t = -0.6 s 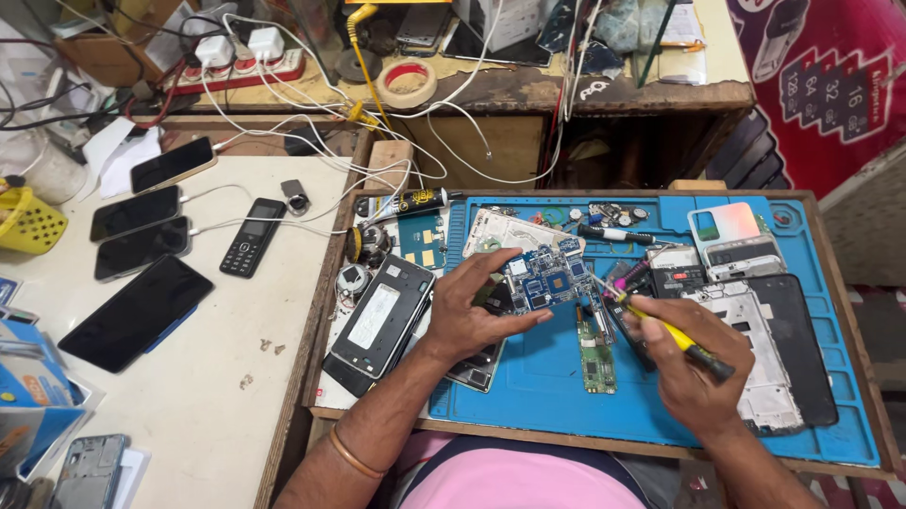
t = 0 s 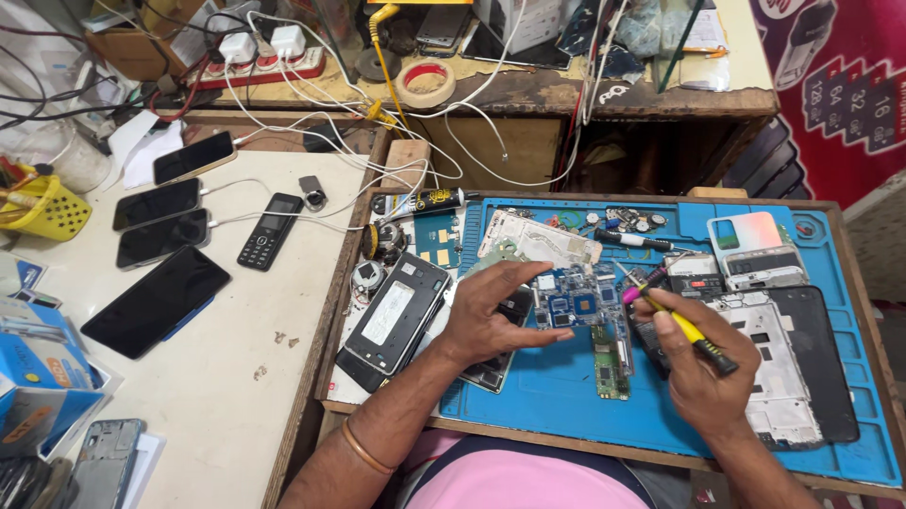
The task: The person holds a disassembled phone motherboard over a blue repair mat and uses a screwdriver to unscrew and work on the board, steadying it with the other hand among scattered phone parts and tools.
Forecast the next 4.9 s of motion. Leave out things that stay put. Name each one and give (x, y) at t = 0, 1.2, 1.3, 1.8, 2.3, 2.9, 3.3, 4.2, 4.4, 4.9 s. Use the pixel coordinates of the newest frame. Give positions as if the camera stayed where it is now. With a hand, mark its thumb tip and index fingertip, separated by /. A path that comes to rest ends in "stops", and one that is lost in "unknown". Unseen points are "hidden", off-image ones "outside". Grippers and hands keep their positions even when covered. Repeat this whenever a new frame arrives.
blue phone motherboard: (580, 300) (607, 309) (608, 309) (610, 309) (605, 311) (599, 307) (594, 308) (582, 307) stops
yellow and black screwdriver: (679, 324) (681, 328) (682, 328) (686, 327) (679, 328) (672, 328) (666, 328) (652, 320) stops
left hand: (562, 338)/(548, 264) (588, 353)/(570, 272) (589, 353)/(568, 274) (590, 350)/(572, 274) (587, 349)/(568, 274) (581, 344)/(563, 269) (579, 346)/(558, 272) (567, 347)/(550, 272) stops
right hand: (662, 319)/(657, 292) (656, 322)/(643, 305) (658, 322)/(645, 305) (660, 322)/(646, 306) (655, 325)/(641, 307) (647, 326)/(633, 308) (639, 326)/(628, 306) (622, 323)/(620, 299) stops

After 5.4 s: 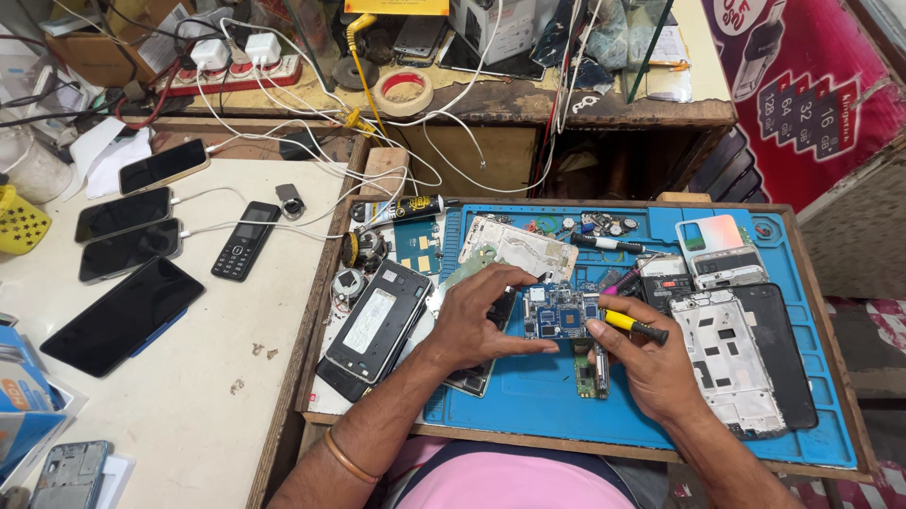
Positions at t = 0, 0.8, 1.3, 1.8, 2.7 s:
blue phone motherboard: (562, 312) (577, 313) (568, 365) (565, 384) (538, 351)
yellow and black screwdriver: (623, 321) (631, 332) (625, 380) (620, 403) (599, 362)
left hand: (552, 353)/(534, 281) (539, 325)/(538, 230) unknown
right hand: (597, 329)/(594, 304) (610, 338)/(605, 323) (603, 386)/(607, 370) (599, 402)/(608, 389) (575, 367)/(575, 355)

